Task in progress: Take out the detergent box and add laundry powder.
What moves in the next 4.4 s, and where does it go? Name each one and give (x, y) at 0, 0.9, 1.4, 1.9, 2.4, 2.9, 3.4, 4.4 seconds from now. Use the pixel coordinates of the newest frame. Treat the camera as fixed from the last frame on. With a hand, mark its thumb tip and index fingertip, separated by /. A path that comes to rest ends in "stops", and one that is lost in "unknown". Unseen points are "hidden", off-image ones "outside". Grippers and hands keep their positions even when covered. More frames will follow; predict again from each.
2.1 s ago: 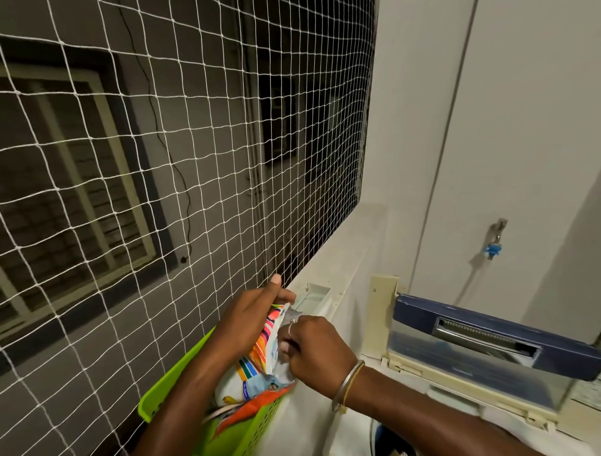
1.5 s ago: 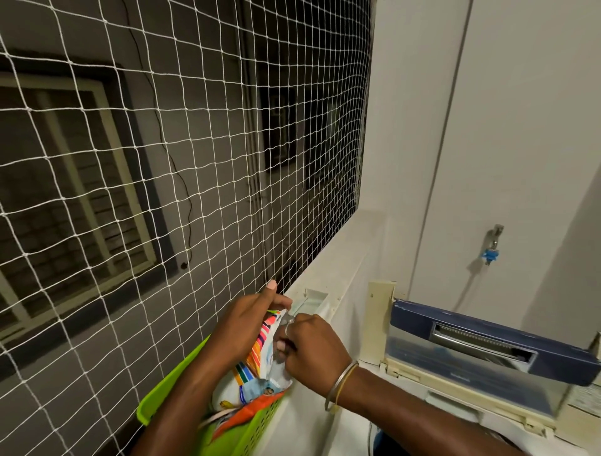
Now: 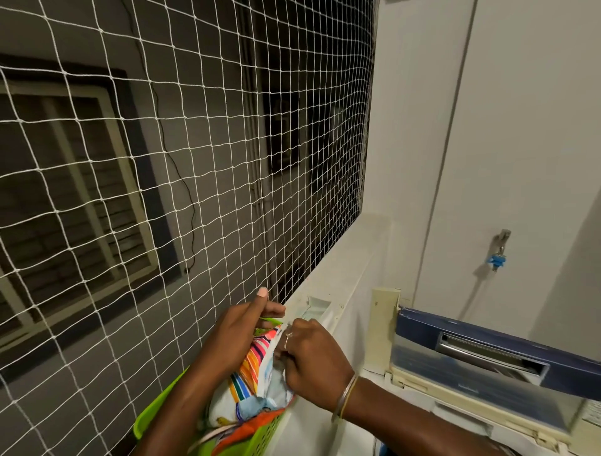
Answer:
metal spoon: hidden hidden (308, 332) (316, 324) (329, 294) (320, 307) (324, 305) (335, 305)
left hand: (263, 289)/(285, 308) (275, 277)/(296, 297) (278, 268)/(299, 289) (298, 259)/(307, 282) (305, 263)/(307, 284) (304, 273)/(303, 294) (305, 275)/(304, 300) (288, 275)/(302, 297)
right hand: (285, 356)/(279, 358) (304, 332)/(289, 338) (323, 320)/(309, 326) (350, 297)/(338, 300) (359, 273)/(348, 279) (342, 289)/(336, 295) (343, 283)/(334, 288) (365, 281)/(355, 284)

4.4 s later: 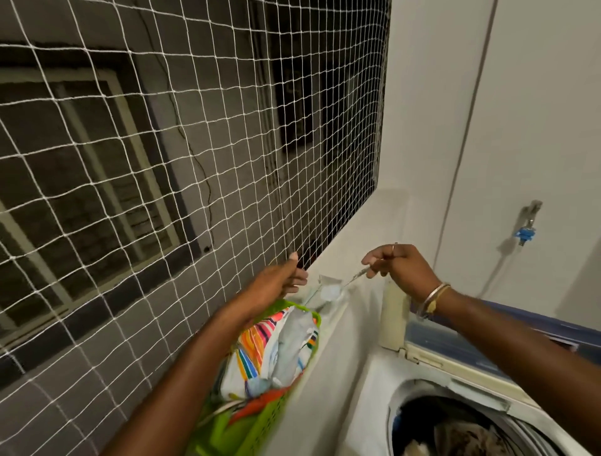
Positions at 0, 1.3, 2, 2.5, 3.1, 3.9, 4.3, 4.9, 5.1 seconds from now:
metal spoon: (345, 285) hidden hidden hidden (312, 322) (340, 278) (336, 273) (332, 287) (334, 286)
left hand: (294, 255)/(310, 276) (269, 264)/(290, 285) (270, 261)/(292, 280) (274, 253)/(295, 272) (286, 245)/(305, 268) (308, 246)/(315, 269) (308, 252)/(311, 276) (312, 263)/(311, 281) (313, 261)/(312, 281)
right hand: (375, 260)/(365, 263) (265, 336)/(259, 334) (240, 336)/(246, 333) (282, 327)/(276, 339) (329, 312)/(315, 312) (378, 252)/(367, 256) (367, 258)/(358, 260) (358, 268)/(346, 271) (355, 264)/(345, 268)

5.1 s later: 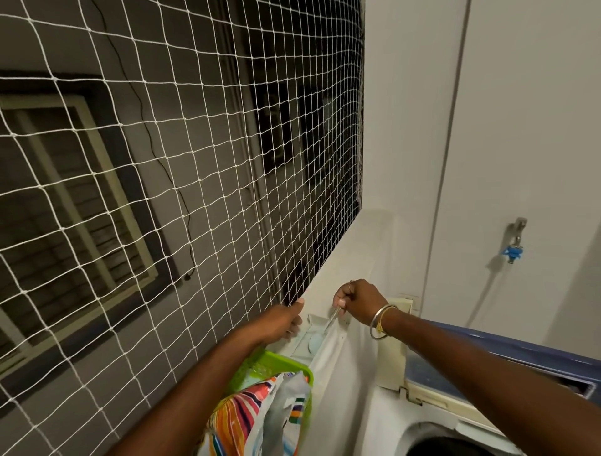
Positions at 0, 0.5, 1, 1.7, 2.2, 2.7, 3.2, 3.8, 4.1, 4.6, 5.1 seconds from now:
metal spoon: (325, 329) (326, 320) (331, 309) (326, 371) hidden hidden hidden hidden hidden hidden hidden
white detergent drawer: (314, 339) (314, 339) (314, 339) (314, 339) (314, 339) (314, 339) (314, 339) (349, 335) (331, 335) (338, 337) (388, 355)
left hand: (300, 301)/(301, 324) (295, 297)/(297, 322) (291, 290)/(303, 318) (257, 307)/(286, 323) (249, 318)/(276, 333) (261, 311)/(286, 331) (316, 266)/(323, 273) (331, 332)/(301, 322) (326, 336)/(289, 336) (331, 348)/(297, 341) (371, 373)/(349, 349)
right hand: (347, 301)/(337, 308) (351, 298)/(337, 302) (357, 290)/(348, 289) (371, 332)/(358, 330) (295, 395)/(284, 394) (280, 392)/(275, 383) (328, 306)/(325, 315) (355, 314)/(352, 316) (339, 319)/(337, 319) (354, 325)/(350, 322) (419, 352)/(416, 346)

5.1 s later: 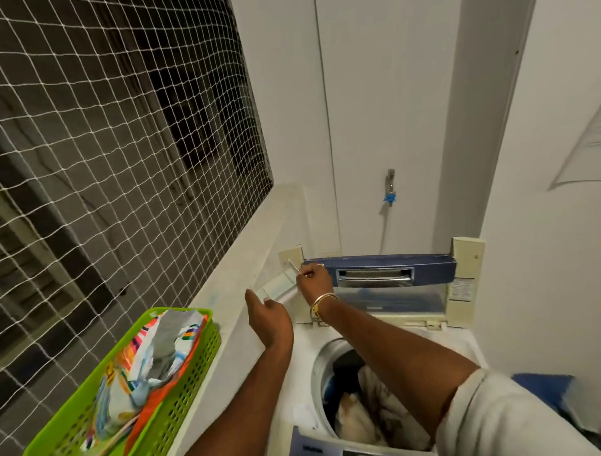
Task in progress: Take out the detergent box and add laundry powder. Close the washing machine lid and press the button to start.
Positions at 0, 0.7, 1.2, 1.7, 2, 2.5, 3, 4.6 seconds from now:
white detergent drawer: (279, 287) (339, 318) (372, 342) (379, 350) (378, 346) (377, 344) (375, 343) (374, 336)
left hand: (265, 302)/(247, 290) (322, 329)/(314, 318) (349, 343)/(347, 335) (361, 344)/(360, 345) (359, 339)/(359, 340) (358, 335)/(360, 338) (357, 332)/(359, 336) (361, 337)/(366, 340)
right hand: (301, 279)/(299, 275) (361, 325)/(363, 318) (388, 348)/(387, 349) (396, 349)/(395, 352) (394, 343)/(393, 343) (396, 339)/(394, 347) (398, 335)/(396, 347) (390, 333)/(388, 338)

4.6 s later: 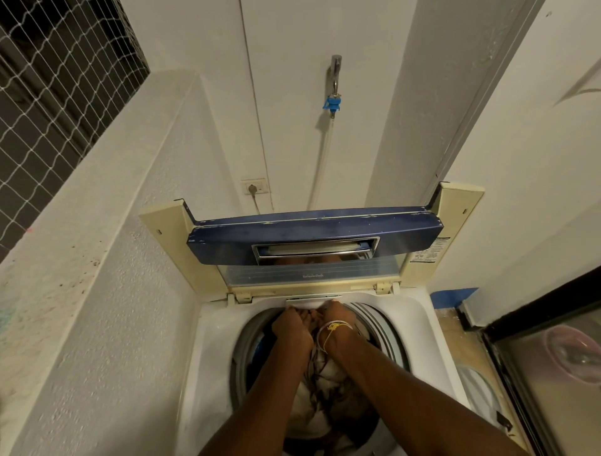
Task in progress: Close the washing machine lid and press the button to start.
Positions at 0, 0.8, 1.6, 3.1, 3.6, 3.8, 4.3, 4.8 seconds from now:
blue and cream folding washing machine lid: (315, 255) (315, 255) (315, 255) (315, 255) (315, 255) (314, 254) (313, 253) (319, 287)
left hand: (295, 309)/(300, 309) (289, 319)/(295, 321) (301, 370)/(296, 335) (319, 443)/(299, 382) (304, 325)/(297, 278) (297, 303)/(305, 255) (299, 289)/(310, 257) (299, 323)/(307, 309)
right hand: (330, 300)/(328, 302) (326, 316)/(324, 320) (309, 368)/(319, 330) (352, 427)/(366, 363) (332, 320)/(334, 264) (328, 301)/(324, 248) (330, 287)/(325, 256) (328, 323)/(332, 301)

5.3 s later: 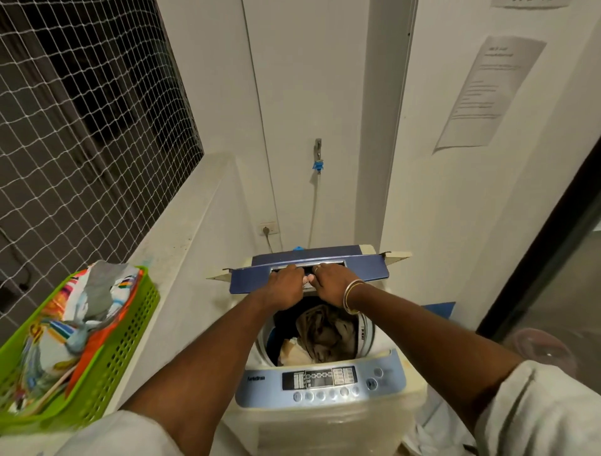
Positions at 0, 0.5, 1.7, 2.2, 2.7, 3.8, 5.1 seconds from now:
blue and cream folding washing machine lid: (308, 269) (312, 297) (311, 308) (315, 310) stops
left hand: (300, 285)/(300, 281) (302, 341)/(302, 341) (304, 366)/(301, 344) (329, 400)/(318, 367) (337, 416)/(324, 379) (330, 425)/(315, 383) (328, 421)/(314, 380)
right hand: (310, 277)/(315, 281) (319, 331)/(325, 338) (324, 361)/(328, 335) (345, 395)/(346, 361) (348, 413)/(349, 373) (336, 414)/(341, 372) (336, 421)/(338, 373)

